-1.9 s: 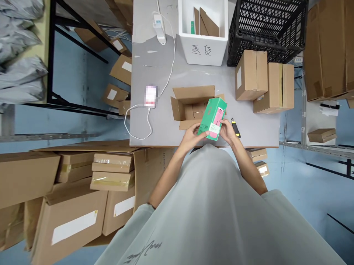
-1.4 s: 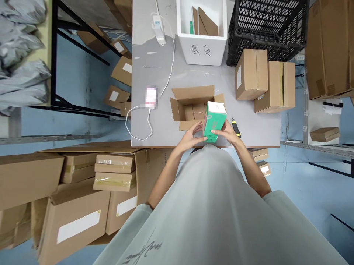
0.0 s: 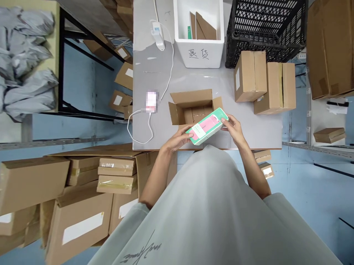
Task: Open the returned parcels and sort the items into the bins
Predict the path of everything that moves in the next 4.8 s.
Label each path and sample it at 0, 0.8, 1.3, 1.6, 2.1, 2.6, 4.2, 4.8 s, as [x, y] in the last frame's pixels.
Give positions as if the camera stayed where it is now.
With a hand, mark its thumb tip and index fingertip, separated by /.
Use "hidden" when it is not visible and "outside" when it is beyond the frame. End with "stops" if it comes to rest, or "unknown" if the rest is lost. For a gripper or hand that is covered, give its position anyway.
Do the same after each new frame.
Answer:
green and pink product box: [207, 127] [214, 119] [220, 120] [224, 117] [217, 113] [196, 111] [200, 128] [202, 130]
left hand: [194, 134]/[198, 127] [201, 124]/[207, 124] [206, 119]/[212, 122] [213, 124]/[212, 122] [205, 129]/[204, 119] [188, 128]/[190, 112] [185, 124]/[188, 122] [189, 125]/[190, 125]
right hand: [221, 119]/[220, 115] [225, 111]/[223, 108] [227, 113]/[225, 112] [228, 113]/[226, 108] [225, 109]/[229, 103] [210, 112]/[213, 108] [224, 123]/[222, 112] [224, 125]/[221, 131]

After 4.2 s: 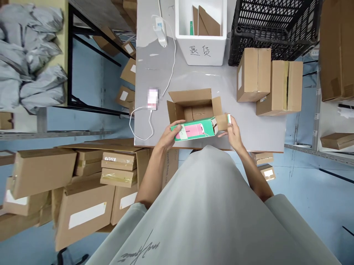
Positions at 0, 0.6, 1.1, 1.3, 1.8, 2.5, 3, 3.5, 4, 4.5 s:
green and pink product box: [194, 130] [194, 134] [189, 129] [190, 133] [194, 132] [193, 115] [204, 114] stops
cream-white bottle: hidden hidden hidden hidden [219, 126] [235, 118] [216, 123] [215, 122] [216, 118] [216, 116]
left hand: [180, 125]/[186, 122] [184, 126]/[188, 125] [181, 123]/[186, 124] [184, 125]/[187, 125] [185, 124]/[185, 125] [187, 110]/[184, 114] [200, 124]/[200, 114] [205, 130]/[203, 119] [201, 121]/[211, 124] [209, 131]/[210, 117]
right hand: [221, 126]/[221, 114] [219, 128]/[218, 134] [216, 131]/[214, 119] [214, 133]/[213, 115] [217, 133]/[219, 120] [252, 122]/[251, 113] [234, 120]/[233, 112] [228, 116]/[228, 108] [228, 113]/[224, 101] [220, 110]/[223, 98]

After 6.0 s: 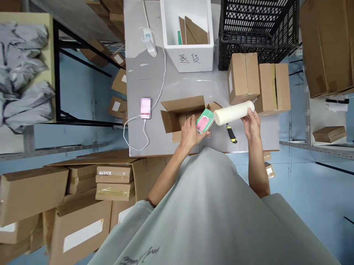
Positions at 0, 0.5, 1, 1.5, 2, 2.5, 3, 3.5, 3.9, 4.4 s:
green and pink product box: [205, 121] [204, 124] [206, 123] [203, 124] [203, 126] [204, 128] [205, 129] [205, 130] [205, 130] [202, 125]
cream-white bottle: [233, 113] [225, 111] [222, 115] hidden hidden hidden hidden hidden hidden hidden
left hand: [206, 131]/[196, 116] [199, 135]/[198, 121] [202, 133]/[202, 118] [201, 134]/[199, 120] [200, 135]/[200, 120] [199, 137]/[202, 122] [200, 137]/[203, 123] [201, 139]/[202, 123] [204, 140]/[204, 124] [201, 123]/[205, 121]
right hand: [248, 109]/[245, 106] [232, 105]/[240, 99] [218, 111]/[225, 115] [219, 121]/[220, 111] [218, 117]/[216, 117] [224, 116]/[224, 117] [218, 119]/[220, 122] [218, 123]/[216, 120] [216, 123]/[213, 117] [213, 123]/[216, 109]

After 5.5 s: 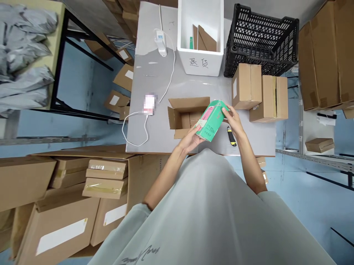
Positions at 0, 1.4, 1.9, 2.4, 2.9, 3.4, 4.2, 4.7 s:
green and pink product box: [212, 121] [207, 85] [214, 25] [208, 42] [211, 42] stops
small open cardboard box: [190, 117] [190, 117] [190, 117] [190, 117] [190, 117] [193, 120] [197, 117] [197, 122]
left hand: [201, 125]/[205, 122] [178, 108]/[184, 108] [170, 108]/[174, 111] [174, 110]/[176, 113] [164, 108]/[165, 107] [170, 124]/[173, 126] [180, 129]/[180, 123] [184, 121]/[181, 108]
right hand: [222, 108]/[221, 104] [206, 87]/[207, 82] [209, 26]/[215, 26] [205, 39]/[209, 37] [213, 85]/[216, 84] unknown

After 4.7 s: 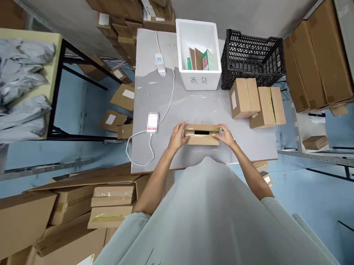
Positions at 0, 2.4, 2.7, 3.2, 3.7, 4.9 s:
small open cardboard box: [202, 134] [273, 159] [270, 140] stops
sealed cardboard parcel with white label: [245, 98] [245, 98] [245, 98] [245, 98] [242, 97] [220, 92]
left hand: [191, 135]/[187, 123] [292, 160]/[296, 160] [279, 148]/[281, 147] [243, 126]/[242, 123] [240, 113]/[235, 106] [262, 121]/[256, 115]
right hand: [213, 133]/[215, 128] [288, 170]/[287, 172] [294, 155]/[290, 156] [270, 125]/[266, 125] [250, 109]/[252, 108] [271, 121]/[272, 122]

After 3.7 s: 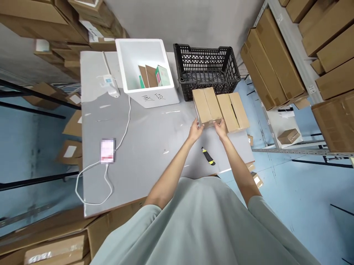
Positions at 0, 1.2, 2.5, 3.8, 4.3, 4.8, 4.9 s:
cardboard parcel with yellowish tape and split seam: [233, 112] [230, 113] [191, 136] [167, 156] [171, 157] [168, 160] [169, 160]
sealed cardboard parcel with white label: [207, 106] [170, 109] stops
left hand: [204, 124]/[199, 117] [229, 129]/[223, 123] [182, 150]/[178, 142] [153, 175]/[156, 173] [149, 159]/[150, 157] [144, 173]/[143, 164] [140, 174]/[144, 166]
right hand: [212, 119]/[217, 116] [238, 127]/[241, 126] [197, 146]/[199, 138] [177, 141]/[182, 138] [186, 149]/[191, 149] [188, 167]/[192, 157] [190, 167]/[193, 159]

